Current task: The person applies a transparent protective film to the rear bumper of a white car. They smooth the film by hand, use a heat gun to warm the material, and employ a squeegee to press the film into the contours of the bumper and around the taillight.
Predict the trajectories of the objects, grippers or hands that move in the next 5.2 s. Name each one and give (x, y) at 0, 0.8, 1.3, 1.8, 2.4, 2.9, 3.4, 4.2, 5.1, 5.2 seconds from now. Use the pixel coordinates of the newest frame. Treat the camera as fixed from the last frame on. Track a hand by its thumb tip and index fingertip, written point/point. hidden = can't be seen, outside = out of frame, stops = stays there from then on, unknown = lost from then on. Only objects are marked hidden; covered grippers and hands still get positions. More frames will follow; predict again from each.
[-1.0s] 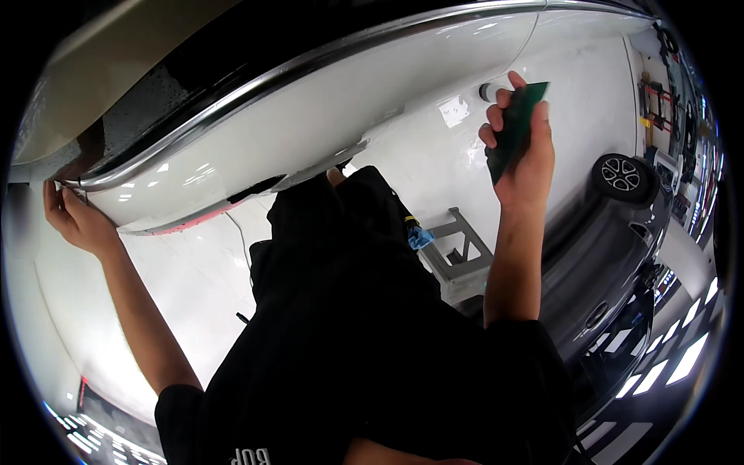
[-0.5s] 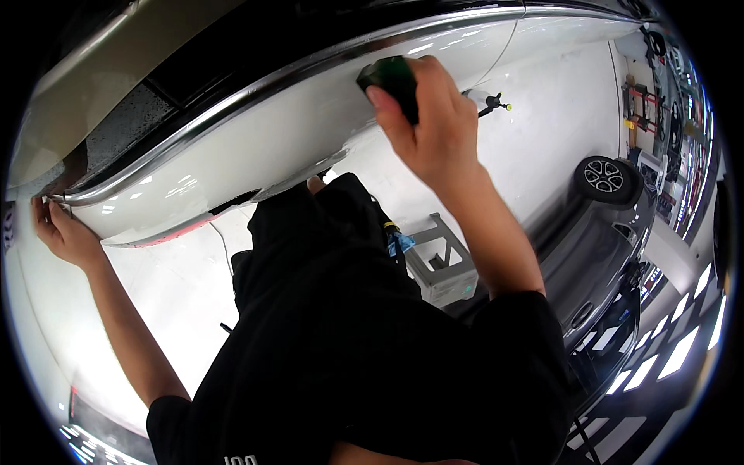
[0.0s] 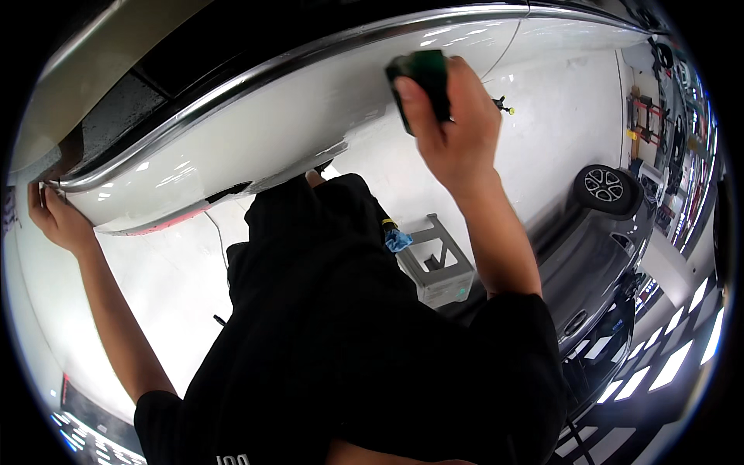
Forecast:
dark green squeegee: (421, 88) (535, 74) (535, 100) (494, 82) (510, 183) (487, 292) (338, 300) (160, 203) (201, 204) (163, 214)
left hand: (46, 187)/(35, 179) (47, 183)/(35, 170) (47, 175)/(36, 161) (48, 179)/(36, 165) (52, 170)/(39, 156) (190, 230)/(189, 219) (254, 272)/(257, 261) (285, 349)/(281, 347) (162, 247)/(165, 237) (171, 252)/(173, 244)
right hand: (413, 76)/(433, 65) (517, 51)/(524, 64) (524, 77)/(528, 85) (489, 67)/(493, 73) (523, 167)/(515, 164) (492, 281)/(489, 271) (339, 302)/(341, 291) (181, 208)/(164, 201) (189, 188)/(180, 181) (163, 204)/(143, 205)

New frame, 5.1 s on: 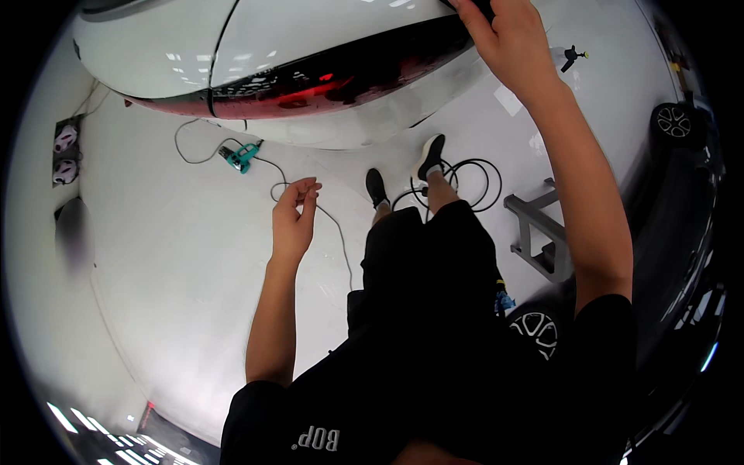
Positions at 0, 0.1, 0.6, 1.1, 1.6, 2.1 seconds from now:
dark green squeegee: (474, 7) (419, 14) (385, 22) (246, 65) (380, 258) (391, 237)
left hand: (312, 188)/(314, 178) (316, 207)/(317, 199) (316, 219)/(316, 213) (301, 240)/(300, 231) (389, 268)/(393, 232) (393, 246)/(401, 236)
right hand: outside (411, 14)/outside (376, 14)/outside (258, 65)/(250, 47) (395, 261)/(394, 241) (479, 251)/(476, 251)

